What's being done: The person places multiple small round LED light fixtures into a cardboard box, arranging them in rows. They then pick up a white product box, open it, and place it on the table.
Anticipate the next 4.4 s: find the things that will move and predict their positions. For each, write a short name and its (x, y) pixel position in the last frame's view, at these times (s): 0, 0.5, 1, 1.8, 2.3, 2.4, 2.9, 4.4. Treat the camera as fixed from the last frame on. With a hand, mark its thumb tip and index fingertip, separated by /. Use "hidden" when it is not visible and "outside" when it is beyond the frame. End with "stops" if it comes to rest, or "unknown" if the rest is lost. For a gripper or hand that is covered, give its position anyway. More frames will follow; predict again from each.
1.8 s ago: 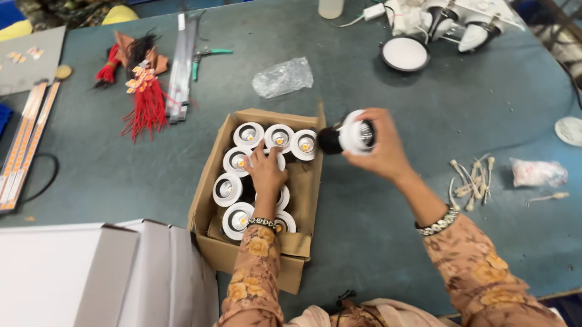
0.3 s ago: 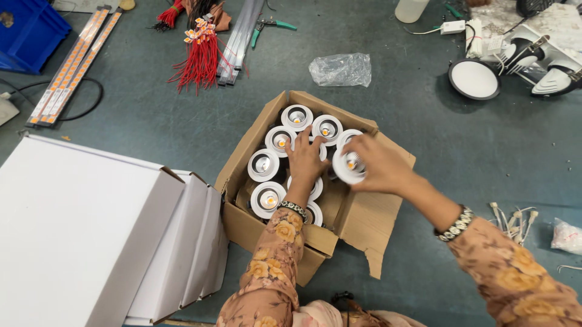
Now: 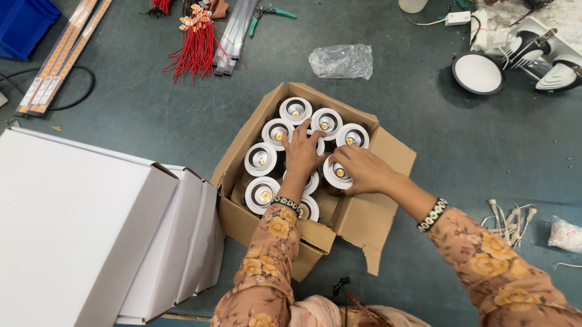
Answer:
brown cardboard box of LED lights: (300, 174) (300, 174) (300, 174) (300, 174) (310, 171) (305, 169) (339, 237) (365, 250)
left hand: (325, 157)/(323, 136) (326, 158)/(322, 137) (325, 159)/(324, 137) (313, 172)/(306, 155) (297, 237)/(300, 212) (294, 228)/(296, 208) (325, 306)/(329, 284) (308, 310)/(287, 296)
right hand: (347, 191)/(332, 163) (348, 197)/(327, 172) (333, 191)/(324, 162) (416, 198)/(423, 188) (376, 204)/(370, 202) (370, 199)/(363, 197) (364, 225)/(354, 219) (446, 160)/(435, 159)

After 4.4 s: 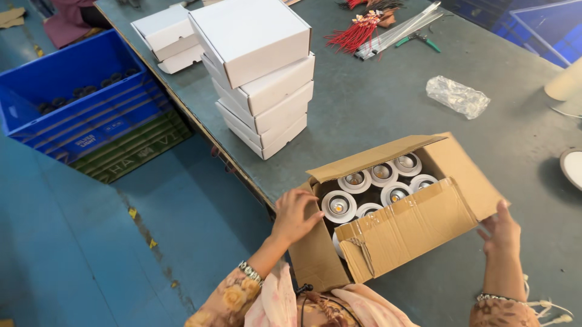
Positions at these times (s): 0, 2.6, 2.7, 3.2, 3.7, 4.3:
brown cardboard box of LED lights: (391, 213) (249, 208) (240, 219) (175, 204) (121, 163) (93, 120)
left hand: (322, 218)/(315, 200) (179, 207)/(178, 204) (160, 210)/(158, 207) (106, 200)/(104, 206) (40, 162)/(38, 168) (21, 110)/(24, 116)
right hand: (514, 210)/(504, 212) (292, 198)/(305, 202) (289, 207)/(301, 207) (221, 183)/(234, 187) (160, 134)/(175, 138) (125, 94)/(141, 99)

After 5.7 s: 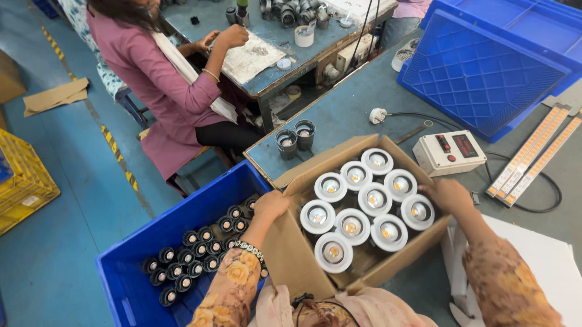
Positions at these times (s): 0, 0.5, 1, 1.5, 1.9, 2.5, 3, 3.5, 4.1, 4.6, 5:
brown cardboard box of LED lights: (359, 216) (363, 189) (365, 177) (370, 176) (380, 174) stops
small white product box: (532, 259) (532, 259) (532, 259) (532, 259) (532, 259) (532, 259) (532, 259) (532, 259) (532, 254) (509, 241) (508, 234)
small white product box: (459, 272) (459, 272) (459, 272) (459, 272) (459, 272) (459, 272) (459, 272) (459, 272) (474, 263) (457, 248) (534, 251)
left hand: (287, 199)/(280, 201) (306, 182)/(296, 192) (313, 175)/(304, 188) (317, 172)/(310, 182) (280, 236)/(273, 227) (281, 317)/(302, 304) (319, 309)/(330, 302) (333, 267)/(353, 237) (376, 264)/(380, 250) (388, 261)/(393, 246) (330, 251)/(334, 235)
right hand: (418, 186)/(432, 190) (416, 147)/(428, 144) (416, 137)/(426, 133) (418, 135)/(435, 132) (433, 154)/(443, 148) (334, 261)/(342, 247) outside outside (560, 303)/(547, 298) (514, 287)/(487, 276) (429, 269)/(411, 260)

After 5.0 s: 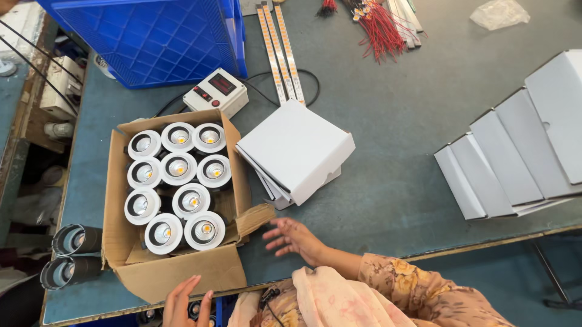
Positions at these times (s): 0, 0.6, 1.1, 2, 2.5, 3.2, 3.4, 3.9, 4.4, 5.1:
small white product box: (296, 148) (296, 148) (324, 156) (345, 251) (336, 252) (338, 256) (337, 255) (336, 254) (335, 220) (434, 164)
small white product box: (282, 186) (282, 186) (282, 186) (282, 186) (282, 186) (282, 186) (282, 186) (282, 186) (282, 186) (309, 158)
left hand: (209, 293)/(198, 279) (298, 262)/(293, 241) (331, 220)/(309, 186) (290, 235)/(298, 215) (281, 235)/(282, 229) (283, 242)/(289, 221) (279, 240)/(287, 220) (280, 277)/(291, 233) (303, 198)/(301, 177) (314, 188)/(293, 174)
right hand: (282, 222)/(274, 222) (374, 146)/(377, 141) (377, 152)/(376, 140) (407, 242)/(406, 233) (395, 244)/(398, 249) (407, 261)/(395, 248) (406, 260)/(399, 246) (384, 306)/(379, 251) (366, 215)/(380, 188) (437, 214)/(445, 191)

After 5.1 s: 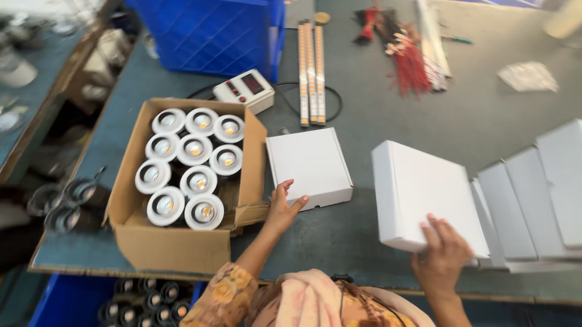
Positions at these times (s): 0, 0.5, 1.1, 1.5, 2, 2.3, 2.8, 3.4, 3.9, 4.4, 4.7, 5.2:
small white product box: (426, 200) (399, 184) stops
small white product box: (309, 168) (314, 167) (315, 196) (309, 202) (305, 204) (309, 205) (344, 229) (357, 223) (342, 225) (355, 227) (434, 178) (430, 178)
left hand: (307, 196)/(291, 180) (298, 196)/(270, 185) (290, 231)/(278, 225) (282, 240)/(274, 230) (280, 246)/(267, 228) (288, 244)/(273, 219) (285, 228)/(284, 212) (294, 227)/(298, 208) (304, 242)/(302, 221) (307, 253)/(303, 231) (376, 230)/(379, 214) (367, 231)/(358, 220)
right hand: (414, 244)/(424, 224) (340, 201)/(355, 172) (350, 219)/(356, 213) (349, 219)/(346, 220) (346, 221)/(352, 212) (363, 212)/(362, 202) (382, 207)/(376, 196) (391, 217)/(385, 192) (372, 226)/(374, 204) (372, 234)/(376, 203) (456, 196)/(467, 171) (448, 209)/(462, 193)

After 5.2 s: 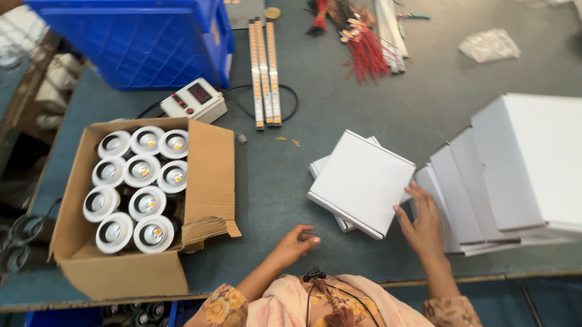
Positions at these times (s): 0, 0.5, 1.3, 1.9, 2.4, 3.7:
small white product box: (327, 173) (354, 195) (325, 213) (237, 198) (231, 197) (231, 197)
small white product box: (362, 183) (353, 183) (320, 202) (232, 174) stops
tall stack of white boxes: (514, 177) (514, 177) (514, 177) (514, 177) (514, 177) (439, 178)
left hand: (318, 241)/(313, 227) (334, 209)/(311, 192) (290, 224)/(272, 210) (234, 268)/(234, 253) (250, 269)/(251, 247) (370, 222)/(348, 207)
right hand: (397, 209)/(409, 191) (383, 177)/(402, 171) (356, 197)/(366, 202) (274, 175)/(273, 175) (406, 249)/(399, 244) (449, 188)/(434, 189)

